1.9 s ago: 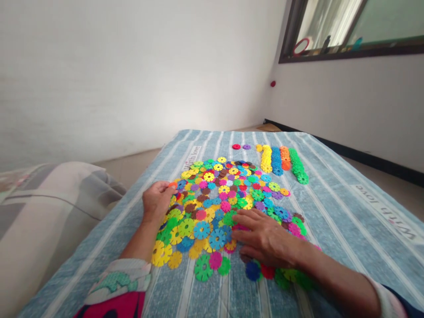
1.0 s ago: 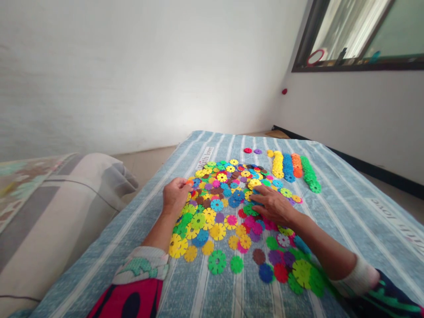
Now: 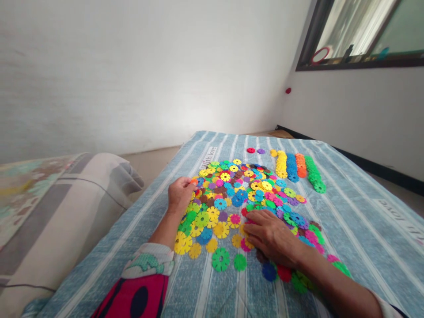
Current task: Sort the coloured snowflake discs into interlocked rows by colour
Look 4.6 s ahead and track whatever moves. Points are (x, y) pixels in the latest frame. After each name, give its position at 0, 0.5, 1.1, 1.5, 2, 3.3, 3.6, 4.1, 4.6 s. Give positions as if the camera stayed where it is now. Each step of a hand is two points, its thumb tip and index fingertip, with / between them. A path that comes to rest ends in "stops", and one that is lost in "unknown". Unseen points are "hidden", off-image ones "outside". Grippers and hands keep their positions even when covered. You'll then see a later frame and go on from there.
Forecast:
orange snowflake disc: (194, 181) (194, 181) (194, 181) (195, 181) (223, 189) (296, 176) (301, 171) stops
left hand: (196, 183)/(194, 184) (197, 183)/(194, 183) (196, 183)/(194, 183) (197, 183)/(196, 183) (227, 193)/(223, 191) (248, 214)/(246, 217) stops
right hand: (246, 238)/(251, 242) (252, 239)/(257, 243) (256, 235)/(261, 241) (257, 235)/(263, 241) (254, 225)/(259, 233) (299, 176)/(297, 182) (302, 171)/(303, 173) unknown

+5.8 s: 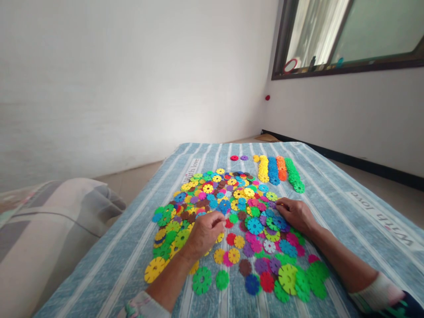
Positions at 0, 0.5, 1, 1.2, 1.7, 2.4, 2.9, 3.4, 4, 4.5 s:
left hand: (224, 224)/(224, 230) (219, 220)/(219, 226) (216, 230)/(217, 229) (214, 234)/(219, 230) (213, 239)/(219, 231) (213, 239)/(221, 230) (213, 239)/(219, 233) (212, 238)/(215, 235) (217, 237)/(217, 239) (219, 231)/(216, 238)

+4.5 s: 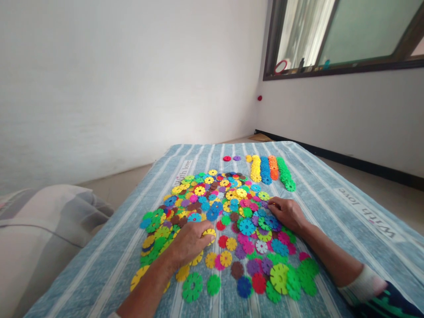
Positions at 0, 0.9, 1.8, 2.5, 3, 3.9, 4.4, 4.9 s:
yellow snowflake disc: (209, 236) (210, 234) (208, 226) (207, 223) (207, 223) (209, 221) (220, 228) (229, 232)
left hand: (210, 235)/(208, 242) (212, 229)/(213, 238) (208, 221)/(211, 227) (207, 219)/(210, 220) (206, 218)/(210, 218) (206, 220)/(212, 216) (216, 228)/(223, 221) (224, 237)/(229, 221)
right hand: (270, 206)/(268, 207) (270, 205)/(267, 205) (270, 204)/(268, 205) (269, 204)/(268, 206) (270, 204)/(268, 206) (270, 204)/(268, 205) (246, 221)/(245, 228) (235, 227)/(231, 232)

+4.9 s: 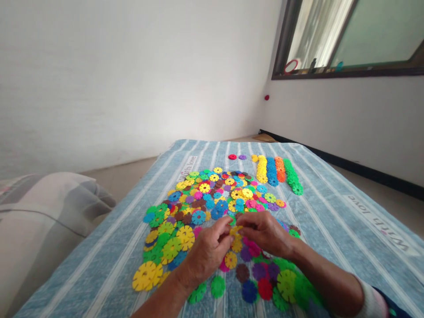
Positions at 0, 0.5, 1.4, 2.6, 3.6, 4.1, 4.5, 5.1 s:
yellow snowflake disc: (236, 232) (262, 177) stops
left hand: (230, 236)/(235, 221) (228, 236)/(233, 239) (228, 237)/(232, 243) (245, 239)/(245, 236) (240, 241)/(240, 236) (234, 235)/(237, 229) (233, 232)/(236, 229) (239, 235)/(237, 235)
right hand: (242, 227)/(237, 232) (266, 176)/(262, 174) (249, 213)/(247, 213) (262, 204)/(258, 202) (276, 228)/(268, 221) (276, 237)/(270, 229) (270, 223)/(270, 221) (248, 236)/(255, 238)

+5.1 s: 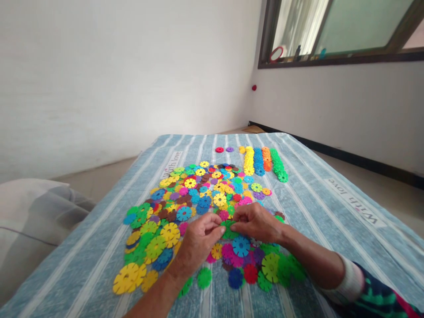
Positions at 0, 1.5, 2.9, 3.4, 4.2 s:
green snowflake disc: (227, 229) (226, 229) (224, 227) (227, 229) (269, 180)
right hand: (233, 228)/(239, 230) (241, 210)/(243, 205) (234, 215)/(243, 226) (229, 223)/(230, 230) (270, 180)/(273, 185)

